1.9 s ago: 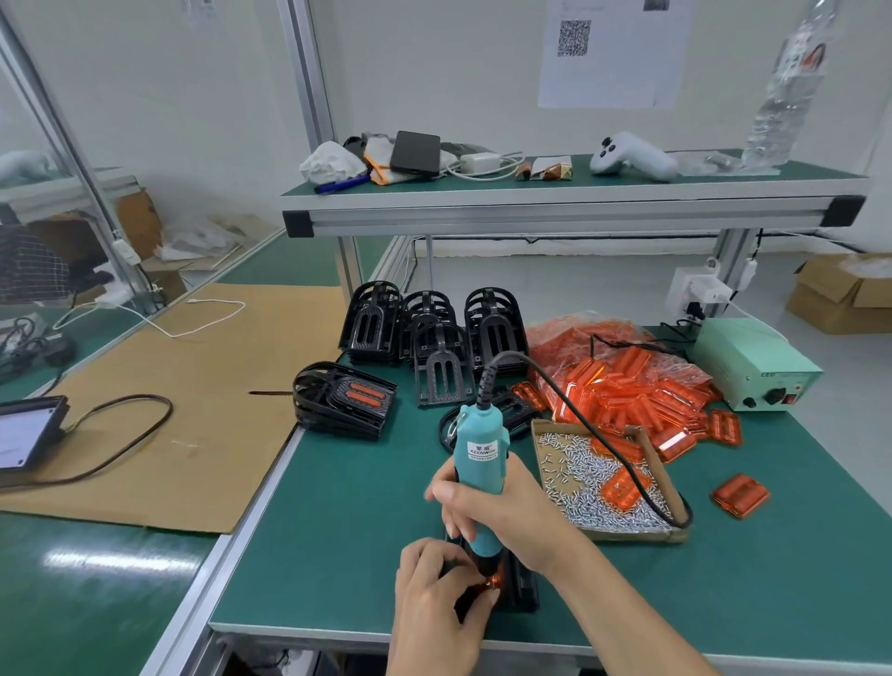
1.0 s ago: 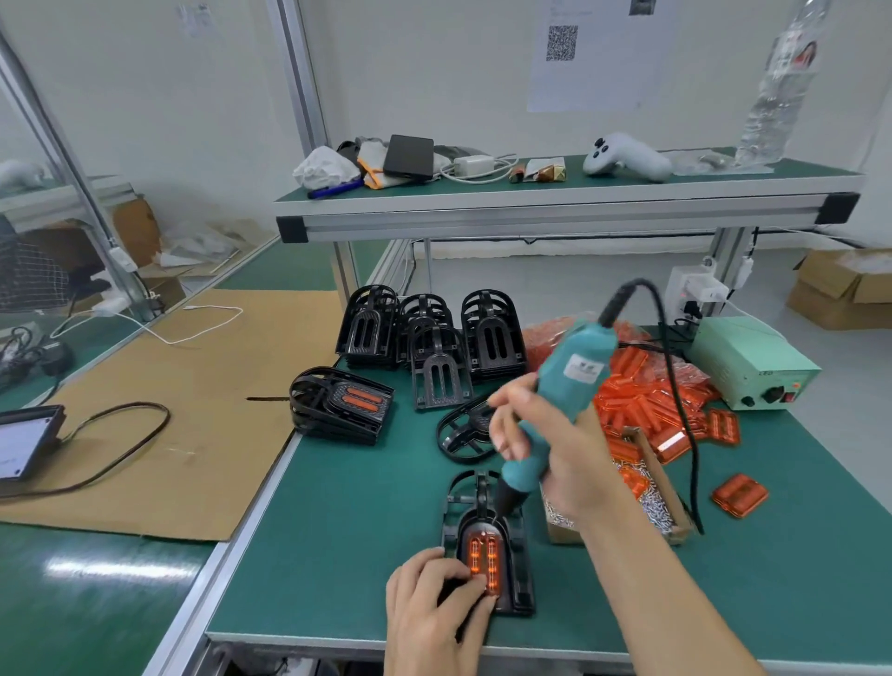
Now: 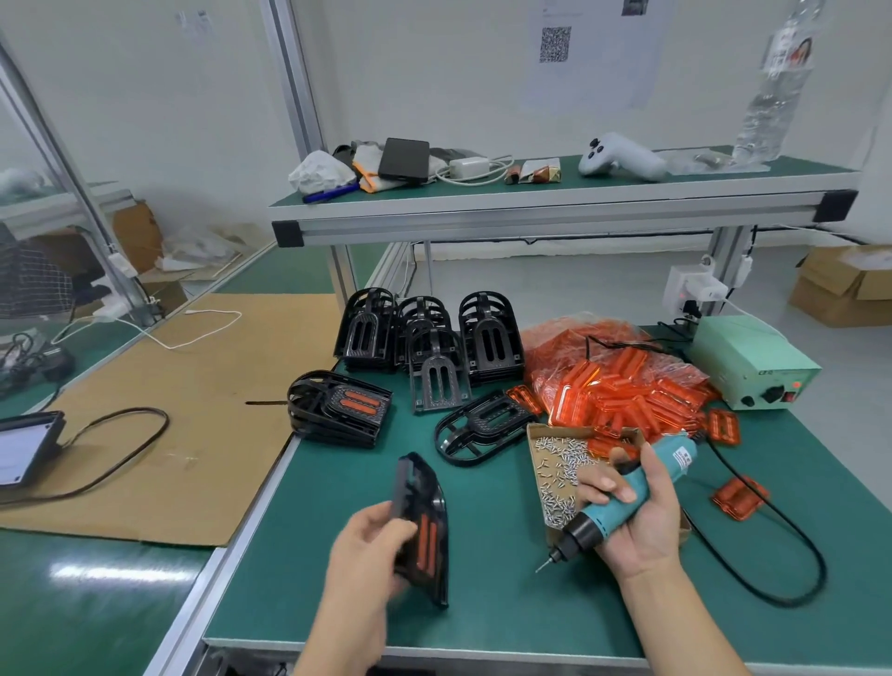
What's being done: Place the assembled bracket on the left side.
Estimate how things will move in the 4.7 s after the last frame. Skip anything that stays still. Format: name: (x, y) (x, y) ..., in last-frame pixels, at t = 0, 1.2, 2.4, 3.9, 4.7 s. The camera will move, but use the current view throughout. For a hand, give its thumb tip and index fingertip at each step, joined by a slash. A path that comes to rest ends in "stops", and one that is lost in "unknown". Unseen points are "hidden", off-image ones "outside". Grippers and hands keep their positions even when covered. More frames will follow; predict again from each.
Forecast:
teal electric screwdriver: (623, 499) (621, 494) (616, 492) (622, 473) (616, 496)
black bracket with orange reflector: (421, 530) (338, 392) (347, 388) stops
black plastic bracket: (365, 326) (365, 326) (365, 326) (369, 295) (474, 544)
left hand: (413, 533)/(409, 516) (317, 414)/(300, 415) (334, 416)/(306, 399) (387, 330)/(381, 303) (436, 553)/(465, 521)
right hand: (638, 445)/(619, 459) (626, 444)/(607, 458) (623, 443)/(604, 458) (612, 423)/(576, 431) (617, 442)/(602, 462)

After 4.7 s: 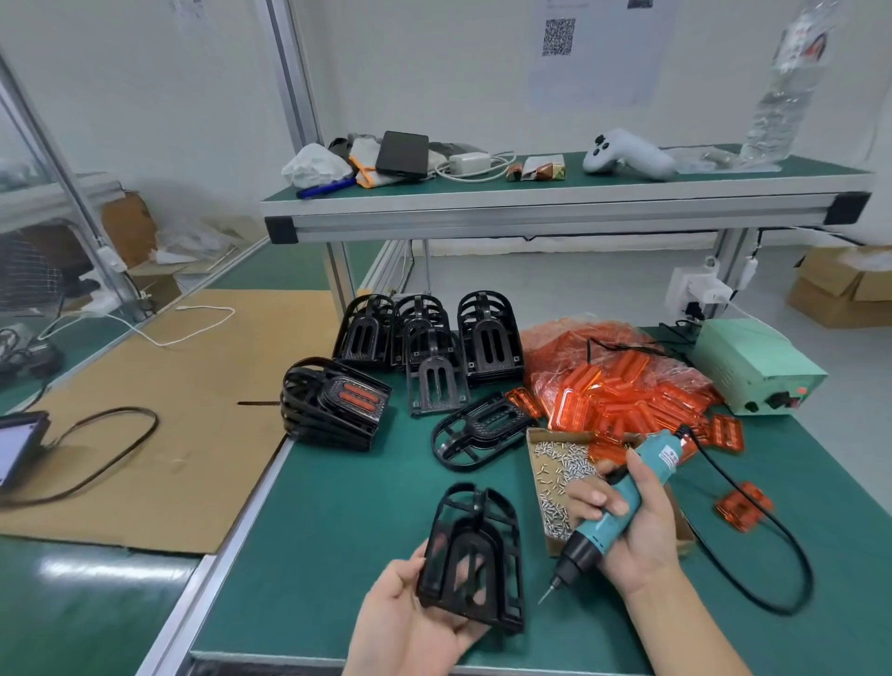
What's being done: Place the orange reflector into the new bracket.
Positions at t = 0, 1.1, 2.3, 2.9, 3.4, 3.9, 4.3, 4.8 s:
black plastic bracket: (472, 557) (495, 569) stops
orange reflector: hidden hidden (498, 486) (490, 587) (493, 596) (493, 596) (491, 590) (496, 595)
left hand: (433, 565)/(462, 531) (549, 454)/(556, 443) (513, 516)/(501, 498) (514, 637)/(491, 634) (504, 668)/(503, 643) (499, 658)/(508, 633) (495, 615)/(499, 599) (506, 644)/(508, 625)

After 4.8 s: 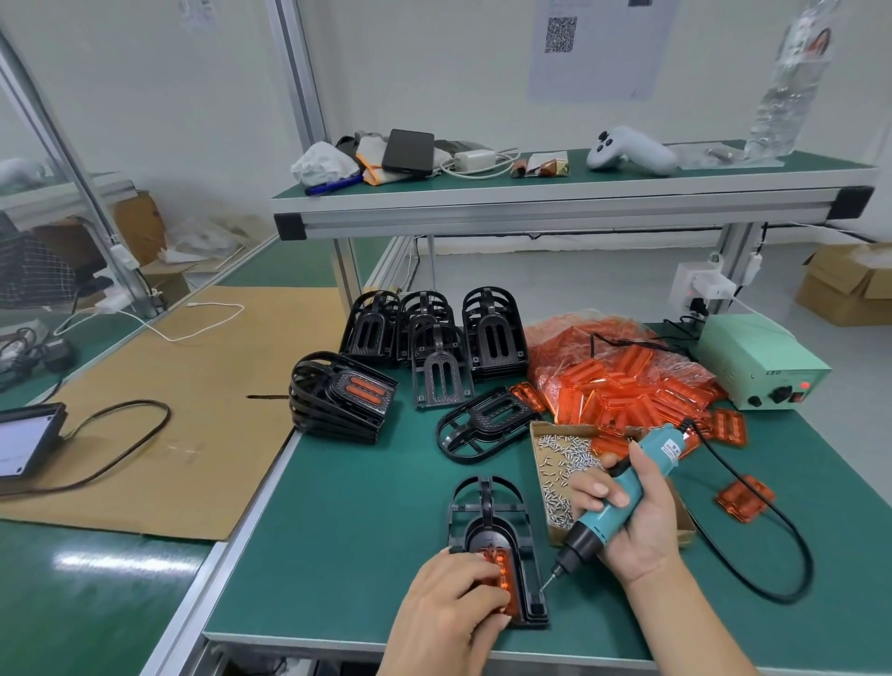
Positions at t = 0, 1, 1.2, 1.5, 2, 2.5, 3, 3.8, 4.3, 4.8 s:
black plastic bracket: (495, 553) (495, 553) (495, 553) (495, 553) (495, 553) (495, 553) (495, 553) (505, 538) stops
orange reflector: (499, 581) (495, 583) (480, 537) (469, 565) (494, 570) (493, 580) (497, 580) (504, 561) (504, 557) (507, 574)
left hand: (508, 628)/(511, 610) (501, 615)/(502, 600) (479, 564)/(484, 546) (470, 568)/(459, 560) (495, 537)/(492, 533) (504, 536)/(500, 527) (504, 540)/(502, 538) (518, 616)/(509, 556) (523, 570)/(508, 557) (559, 487)/(558, 469)

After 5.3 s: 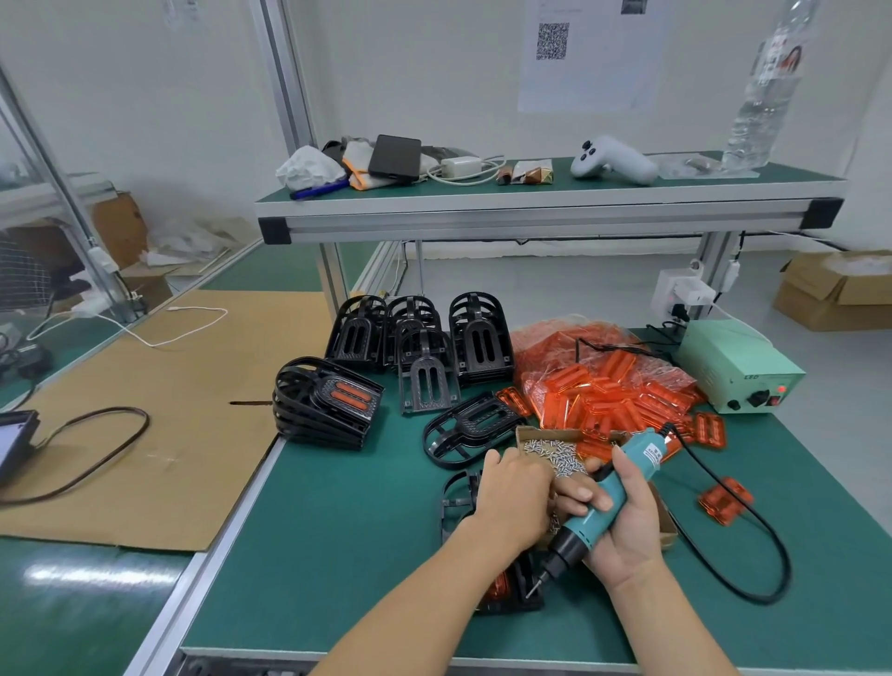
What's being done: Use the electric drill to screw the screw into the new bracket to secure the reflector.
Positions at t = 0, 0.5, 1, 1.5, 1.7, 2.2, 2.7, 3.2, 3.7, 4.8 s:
teal electric screwdriver: (605, 502) (606, 501) (607, 501) (610, 499) (612, 493) (598, 466) (589, 462) (586, 455) (583, 434) (488, 434)
small silver screw: hidden hidden hidden hidden (494, 504) (492, 529) (487, 525) (477, 525) (486, 521) hidden
left hand: (537, 490)/(541, 484) (537, 495)/(538, 481) (546, 495)/(544, 487) (519, 490)/(524, 492) (488, 507)/(495, 515) (489, 535)/(482, 536) (483, 520)/(487, 547) (473, 508)/(481, 545) (484, 510)/(487, 534) (485, 544)/(479, 533)
right hand: (609, 447)/(593, 469) (609, 447)/(594, 470) (613, 447)/(596, 468) (620, 444)/(602, 464) (623, 441)/(605, 459) (613, 414)/(595, 432) (599, 410)/(581, 432) (590, 402)/(575, 426) (571, 385)/(560, 411) (447, 420)/(462, 453)

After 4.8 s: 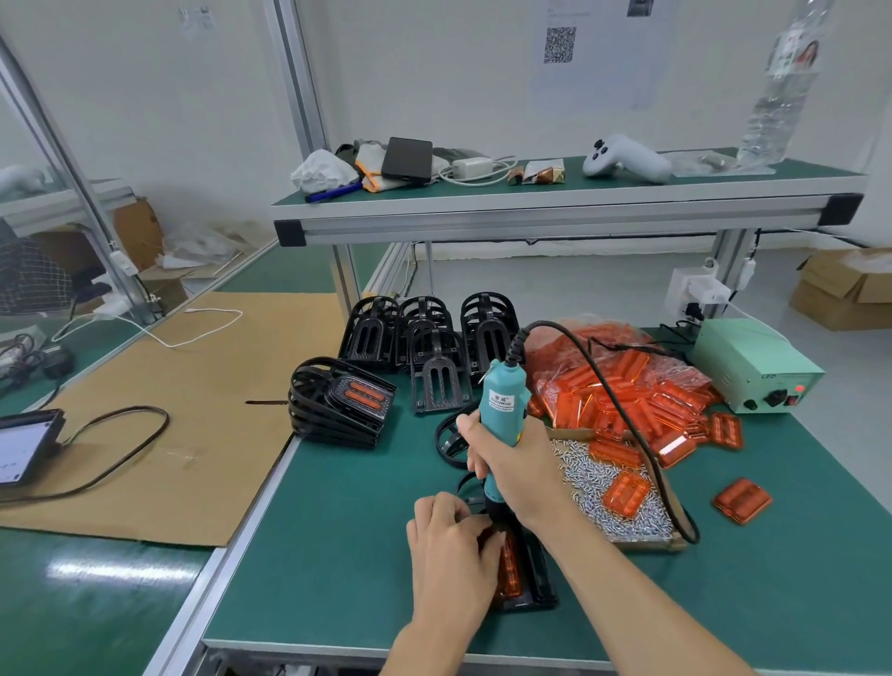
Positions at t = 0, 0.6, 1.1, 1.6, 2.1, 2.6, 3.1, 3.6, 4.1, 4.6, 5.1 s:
teal electric screwdriver: (502, 432) (498, 442) (612, 426) (634, 496) (633, 496) (637, 482) (616, 463) (615, 459) (611, 455) (597, 436) (585, 439)
left hand: (498, 542)/(492, 531) (498, 550)/(491, 531) (498, 536)/(494, 527) (564, 486)/(563, 484) (556, 494)/(552, 480) (526, 523)/(523, 525) (498, 536)/(502, 547) (497, 523)/(509, 551) (493, 519)/(501, 553) (504, 549)/(509, 549) (508, 556)/(511, 553)
right hand: (462, 419)/(476, 451) (457, 434)/(475, 460) (592, 388)/(583, 408) (637, 443)/(618, 466) (635, 442)/(617, 465) (648, 430)/(631, 453) (628, 411)/(611, 433) (621, 409)/(606, 431) (605, 407)/(595, 434) (568, 391)/(562, 421) (548, 403)/(548, 430)

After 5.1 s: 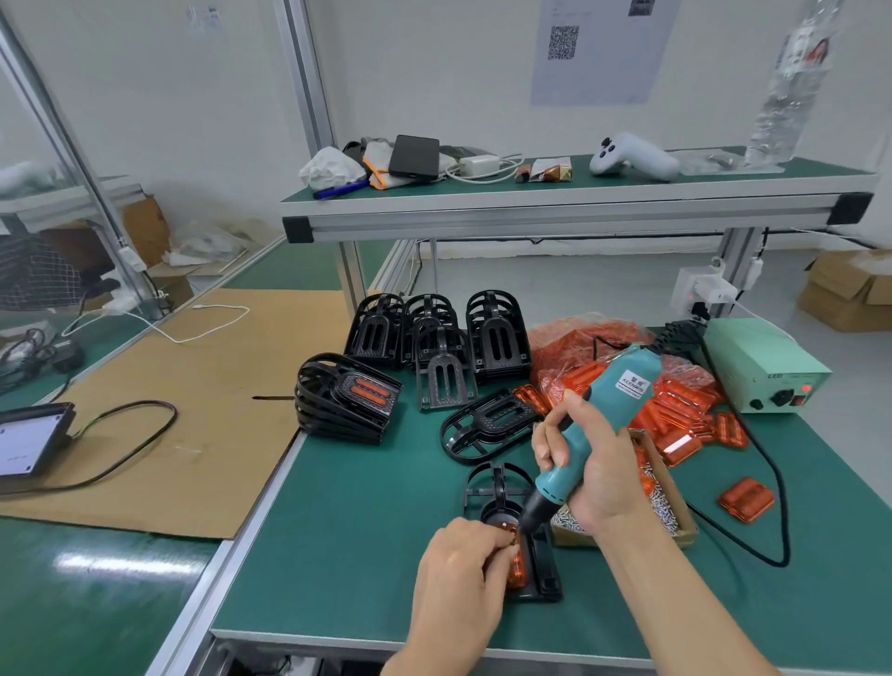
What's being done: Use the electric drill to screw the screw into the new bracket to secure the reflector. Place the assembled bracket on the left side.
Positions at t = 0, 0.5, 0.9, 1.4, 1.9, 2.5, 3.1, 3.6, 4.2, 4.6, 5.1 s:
teal electric screwdriver: (591, 435) (559, 458) (540, 463) (521, 476) (545, 453) (633, 496) stops
black plastic bracket: (510, 535) (510, 537) (509, 538) (511, 542) (511, 541) (510, 536) (466, 514) (439, 528) (323, 471) (324, 473) (318, 463)
orange reflector: (513, 557) (507, 554) (505, 554) (510, 561) (509, 559) (511, 554) (472, 544) (444, 537) (338, 472) (340, 474) (344, 467)
left hand: (513, 552)/(515, 549) (523, 586)/(513, 575) (523, 592)/(514, 577) (516, 598)/(510, 583) (515, 590)/(509, 579) (574, 634)/(526, 580) (471, 546)/(469, 546) (402, 543)/(403, 591) (324, 505)/(324, 507) (327, 503)/(321, 508) (362, 453)/(329, 442)
right hand: (554, 399)/(554, 426) (515, 435)/(520, 461) (494, 447)/(508, 481) (476, 471)/(489, 495) (503, 438)/(497, 461) (649, 446)/(628, 464) (656, 447)/(633, 465) (651, 446)/(630, 465) stops

